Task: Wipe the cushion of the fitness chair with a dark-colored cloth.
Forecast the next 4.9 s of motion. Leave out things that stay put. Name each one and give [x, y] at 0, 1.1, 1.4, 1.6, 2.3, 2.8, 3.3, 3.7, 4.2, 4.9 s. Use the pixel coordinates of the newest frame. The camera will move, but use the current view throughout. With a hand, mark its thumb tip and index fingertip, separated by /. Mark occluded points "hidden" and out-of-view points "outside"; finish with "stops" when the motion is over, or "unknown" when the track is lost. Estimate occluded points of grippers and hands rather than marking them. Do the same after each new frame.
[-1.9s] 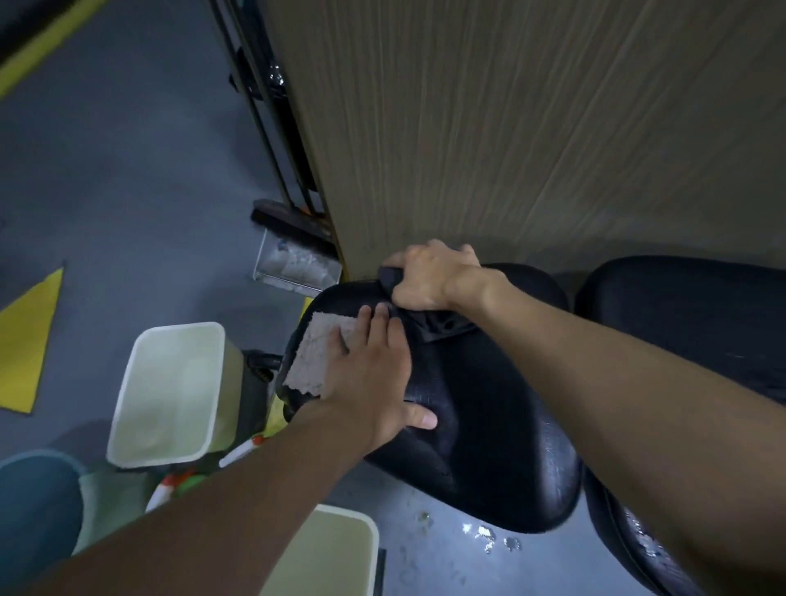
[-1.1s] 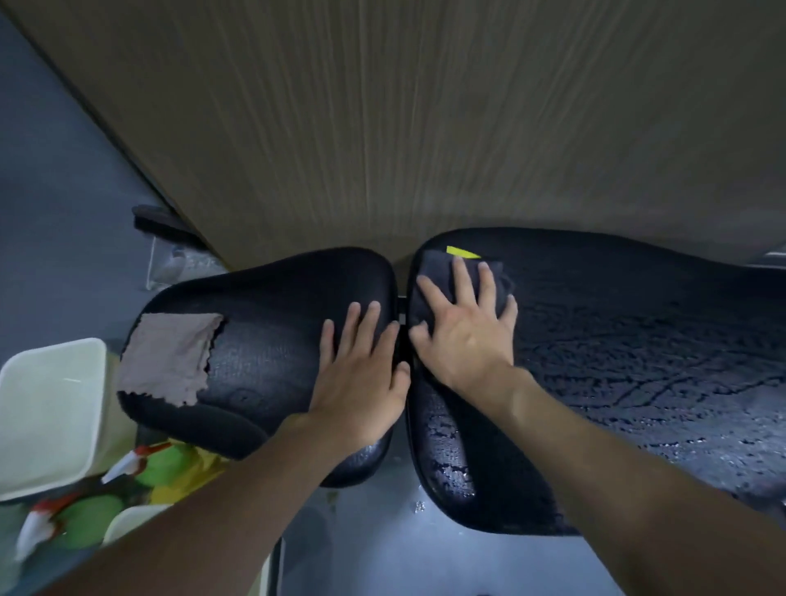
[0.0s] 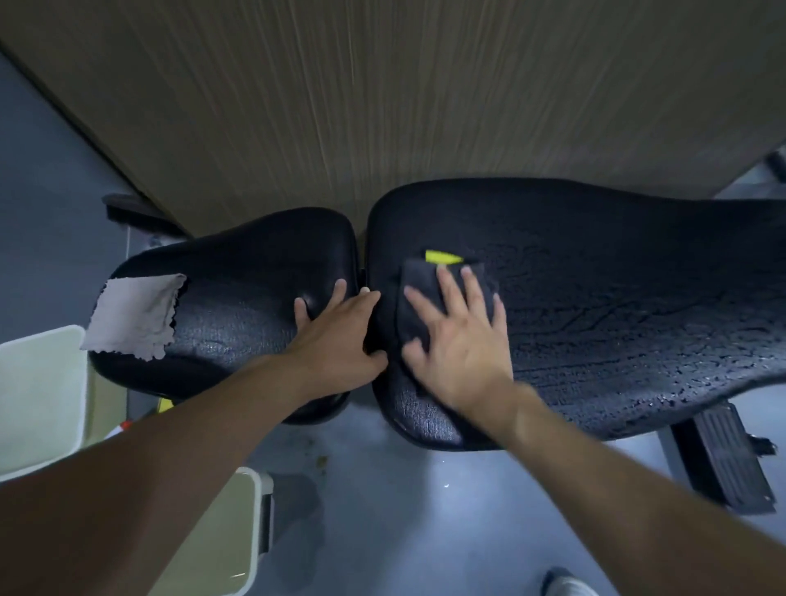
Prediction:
dark gray cloth with yellow tag: [445, 307] [486, 331] [483, 206] [487, 214] [526, 295] [531, 227] [569, 352] [546, 207] [613, 373] [579, 211]
left hand: [383, 351]/[374, 285] [448, 386]/[417, 282] [477, 383]/[432, 285] [480, 388]/[434, 288] [489, 338]/[468, 285] [531, 361]/[503, 301] [510, 349]/[492, 293] [562, 372]/[504, 293] [527, 340]/[506, 290] [579, 365]/[534, 293]
right hand: [412, 342]/[410, 289] [460, 372]/[448, 319] [452, 222]/[452, 186] [455, 230]/[453, 195] [498, 315]/[485, 267] [502, 247]/[497, 212] [554, 379]/[528, 324] [523, 216]/[517, 183] [610, 408]/[564, 340] [563, 213]/[556, 184]

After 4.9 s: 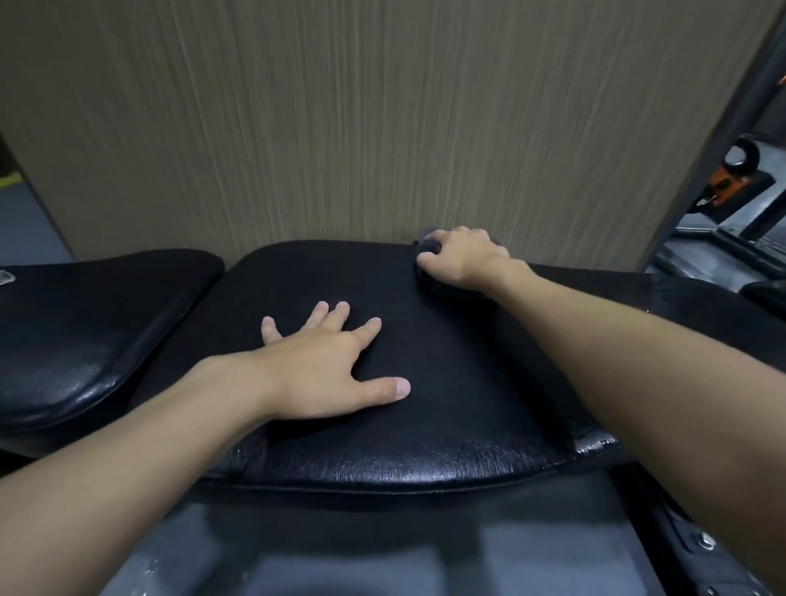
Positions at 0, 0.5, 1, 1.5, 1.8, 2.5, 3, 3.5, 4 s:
dark gray cloth with yellow tag: [447, 264] [489, 398] [494, 269] [554, 398] [536, 300] [617, 394] [579, 279] [690, 387] [623, 286]
left hand: [407, 388]/[378, 319] [413, 387]/[393, 319] [462, 403]/[427, 321] [465, 400]/[431, 319] [518, 415]/[485, 331] [524, 412]/[488, 324] [577, 421]/[526, 322] [587, 416]/[541, 317] [639, 412]/[579, 319]
right hand: [423, 258]/[426, 244] [481, 426]/[440, 357] [467, 262]/[467, 249] [554, 449]/[497, 366] [505, 300]/[502, 272] [627, 437]/[562, 365] [549, 266]/[542, 254] [700, 417]/[625, 349] [597, 274]/[589, 257]

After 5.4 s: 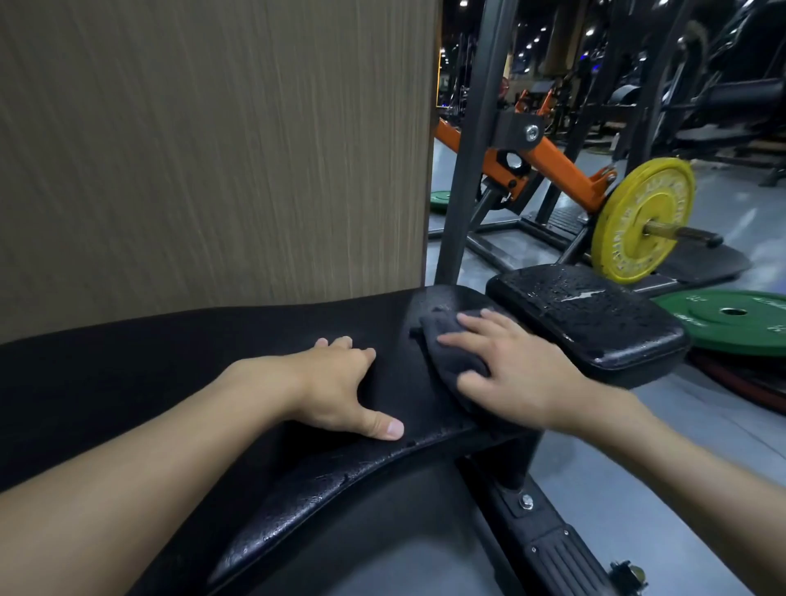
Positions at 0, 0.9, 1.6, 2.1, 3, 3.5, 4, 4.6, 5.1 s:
dark gray cloth with yellow tag: [467, 354] [439, 298] [176, 329] outside [265, 337] [454, 312] [470, 351] [140, 439] outside
left hand: [401, 436]/[369, 345] [288, 396]/[284, 350] outside outside [227, 459]/[233, 391] [379, 436]/[374, 378] [318, 468]/[332, 406] outside outside
right hand: [457, 373]/[437, 334] [413, 292]/[413, 283] [126, 331]/[137, 309] outside [243, 347]/[235, 320] [433, 313]/[429, 296] [444, 342]/[442, 323] [93, 442]/[115, 408] outside

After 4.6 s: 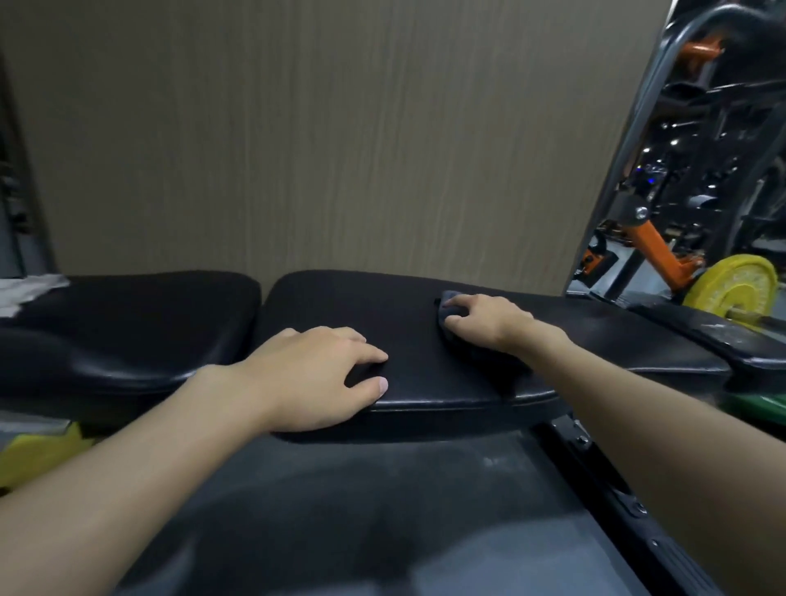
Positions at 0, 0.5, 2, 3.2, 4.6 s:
dark gray cloth with yellow tag: [467, 324] [313, 320] [705, 363] [444, 383] [635, 358]
left hand: [391, 374]/[394, 348] [258, 387]/[257, 345] [582, 379]/[574, 361] [358, 301]/[373, 328] [562, 353]/[564, 351]
right hand: [450, 316]/[441, 307] [280, 311]/[280, 294] [691, 333]/[673, 324] [424, 422]/[424, 381] [620, 382]/[627, 348]

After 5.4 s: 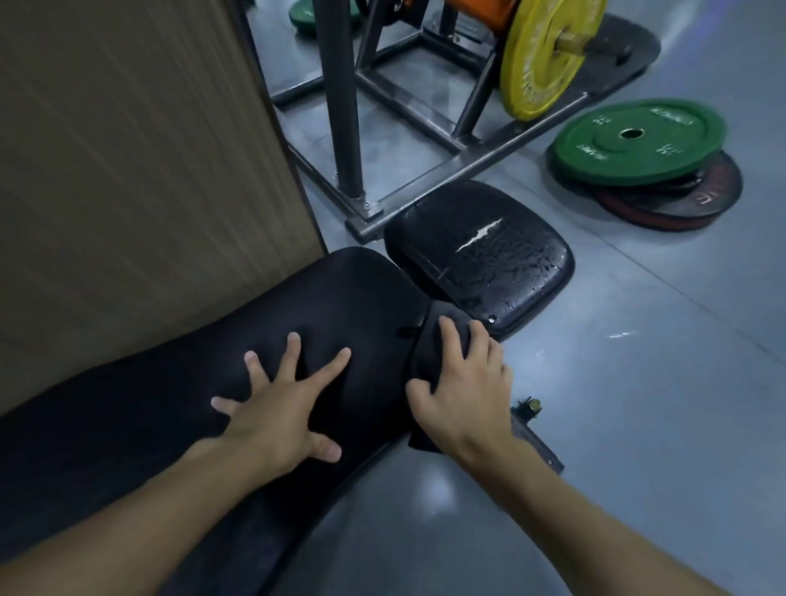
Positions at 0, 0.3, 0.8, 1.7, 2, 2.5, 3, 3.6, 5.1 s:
dark gray cloth with yellow tag: [442, 362] [434, 340] [399, 304] [346, 273] [231, 339] [256, 327] [199, 352] outside outside
left hand: [333, 454]/[347, 347] [338, 450]/[347, 341] [298, 391]/[289, 306] [215, 409]/[160, 340] [202, 414]/[139, 351] [124, 453]/[61, 390] [13, 518]/outside outside outside
right hand: [420, 384]/[443, 327] [398, 348]/[426, 303] [366, 314]/[392, 268] [315, 270]/[318, 254] [194, 345]/[203, 326] [213, 322]/[224, 314] [153, 350]/[157, 343] outside outside

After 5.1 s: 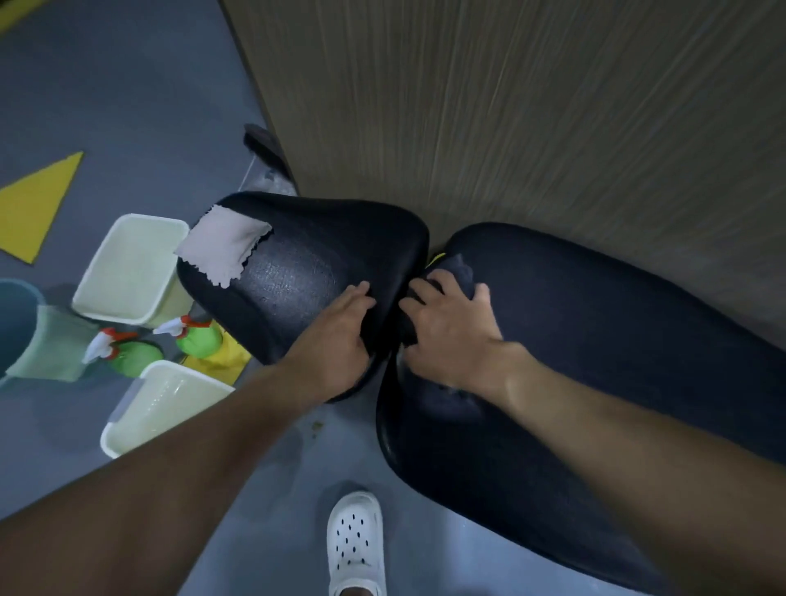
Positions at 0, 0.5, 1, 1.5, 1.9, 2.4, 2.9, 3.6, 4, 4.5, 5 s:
dark gray cloth with yellow tag: [442, 301] [422, 374] [612, 453] outside outside outside outside outside outside outside outside
left hand: [348, 330]/[372, 290] [363, 317]/[378, 292] [541, 403]/[530, 372] outside outside outside outside outside outside outside outside
right hand: [401, 337]/[400, 300] [376, 412]/[375, 374] [584, 486]/[589, 418] outside outside outside outside outside outside outside outside

